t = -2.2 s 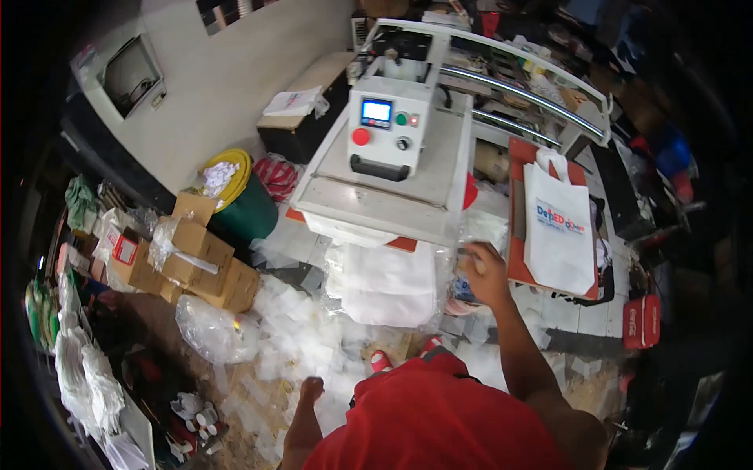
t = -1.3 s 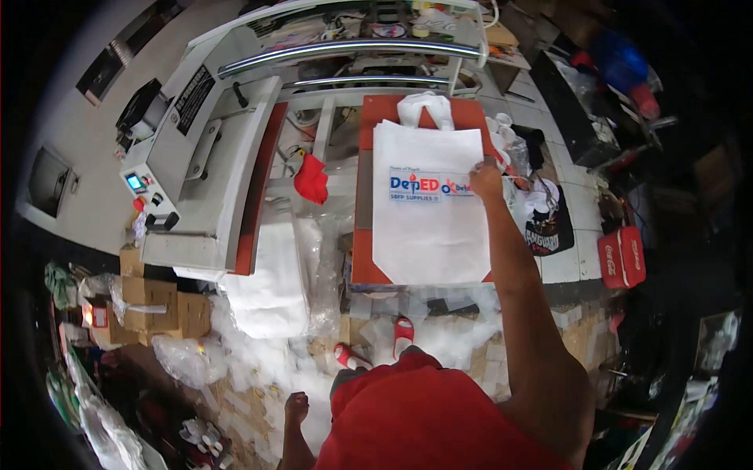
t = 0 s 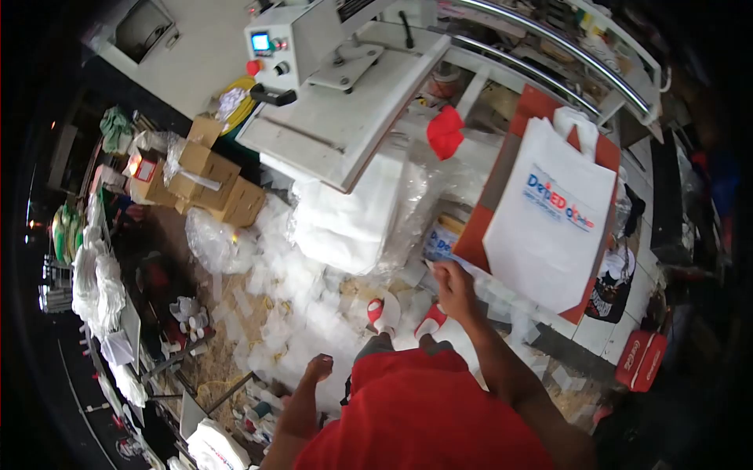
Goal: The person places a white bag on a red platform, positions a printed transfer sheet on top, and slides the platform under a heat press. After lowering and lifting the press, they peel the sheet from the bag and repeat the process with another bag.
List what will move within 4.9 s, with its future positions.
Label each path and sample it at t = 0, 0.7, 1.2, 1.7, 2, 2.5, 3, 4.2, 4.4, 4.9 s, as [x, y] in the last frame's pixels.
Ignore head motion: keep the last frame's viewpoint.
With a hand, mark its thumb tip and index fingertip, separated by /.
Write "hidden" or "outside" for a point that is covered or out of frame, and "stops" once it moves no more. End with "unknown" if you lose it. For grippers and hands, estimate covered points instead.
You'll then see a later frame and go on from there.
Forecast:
white tote bag: [347, 217] [346, 217] [356, 216] [432, 203] [649, 102] [556, 216] stops
printed logo transfer sheet: hidden hidden hidden hidden hidden hidden hidden [449, 254] [447, 248] [490, 336]
left hand: [330, 358]/[330, 361] [295, 355]/[297, 357] [298, 325]/[295, 321] [303, 138]/[300, 94] [515, 126]/[528, 94] [510, 216]/[516, 195] [417, 260]/[417, 243] [355, 342]/[357, 334] [365, 341]/[366, 332] [485, 305]/[491, 297]
right hand: [438, 268]/[440, 262] [371, 227]/[397, 224] [391, 224]/[402, 219] [564, 193]/[575, 164] [693, 262]/[701, 248] [587, 265]/[596, 252] [570, 322]/[569, 319] [447, 241]/[451, 230] [456, 237]/[459, 233] [517, 317]/[525, 301]

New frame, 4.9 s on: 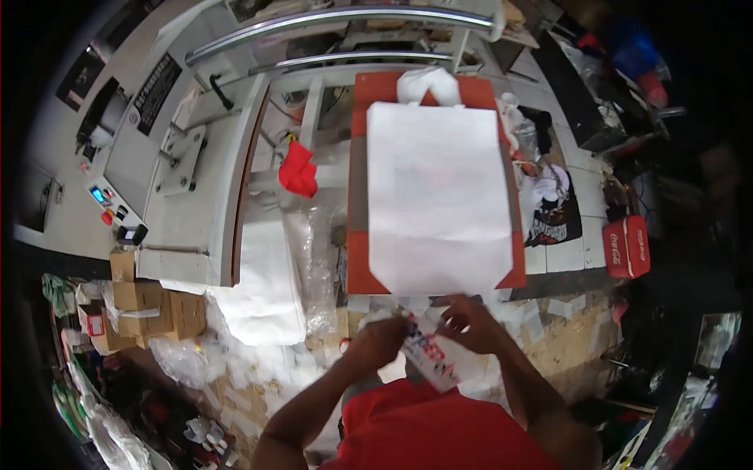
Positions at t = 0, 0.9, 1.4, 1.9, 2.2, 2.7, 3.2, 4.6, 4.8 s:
heat press head with control box: [177, 176] [177, 176] [177, 176] [177, 176] [177, 176] [177, 176] [177, 176] [420, 155] [446, 161]
printed logo transfer sheet: [431, 350] [434, 182] [435, 180] [438, 181] [439, 178] [439, 178] [439, 178] hidden hidden
left hand: [402, 329]/[405, 318] [401, 217]/[394, 194] [401, 221]/[397, 199] [392, 226]/[388, 203] [308, 341]/[302, 330] [338, 459]/[340, 458] [290, 433]/[293, 432] [268, 355]/[268, 350] [246, 343]/[250, 341]
right hand: [442, 325]/[444, 304] [476, 224]/[486, 198] [478, 223]/[489, 196] [479, 220]/[494, 193] [385, 213]/[385, 197] [127, 264]/[115, 250] [135, 256]/[121, 240] [357, 248]/[379, 237] [384, 254]/[387, 232]

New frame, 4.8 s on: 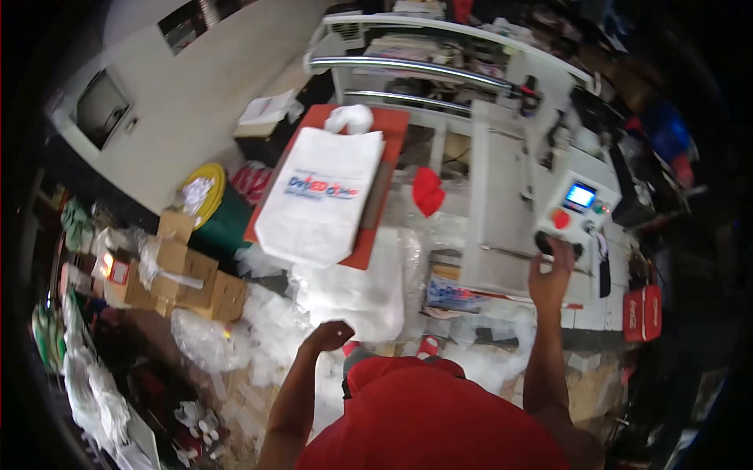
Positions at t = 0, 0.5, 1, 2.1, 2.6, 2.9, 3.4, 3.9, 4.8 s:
white tote bag: [353, 294] [353, 294] [353, 294] [353, 294] [353, 294] [340, 304] [353, 295] [344, 307] [290, 186]
clear transfer film: [321, 187] [321, 187] [322, 189] [302, 185] hidden hidden hidden hidden hidden
left hand: [347, 329]/[349, 329] [344, 202]/[340, 194] [277, 175]/[274, 178] [252, 330]/[253, 334] [269, 316]/[269, 317] [252, 326]/[253, 328] [266, 351]/[266, 349] [276, 361]/[273, 352] [274, 181]/[268, 174]
right hand: [542, 253]/[550, 238] [414, 321]/[415, 315] [406, 301]/[411, 296] [309, 190]/[306, 187] [382, 302]/[402, 297] [384, 286]/[410, 283] [386, 302]/[412, 295] [392, 318]/[405, 305] [486, 251]/[505, 220]

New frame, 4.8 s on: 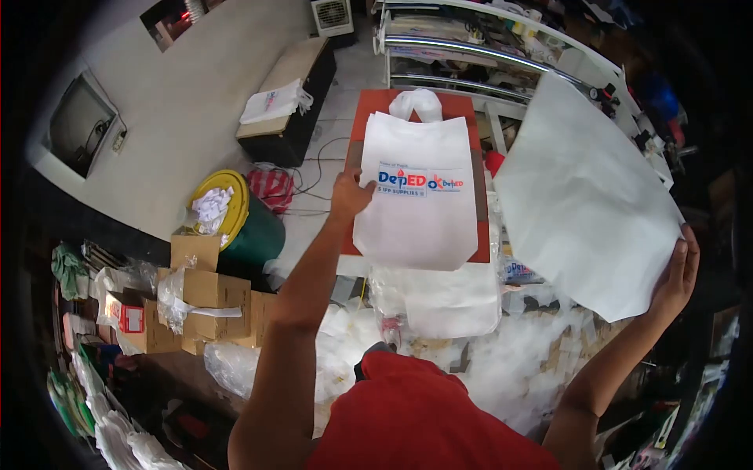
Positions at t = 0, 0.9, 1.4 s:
white tote bag: [588, 200] [442, 26] [416, 187]
left hand: [375, 178]/[361, 170] [309, 42]/[297, 13] [367, 202]/[364, 181]
right hand: [684, 240]/[683, 222] [589, 90]/[598, 73] [463, 210]/[464, 197]

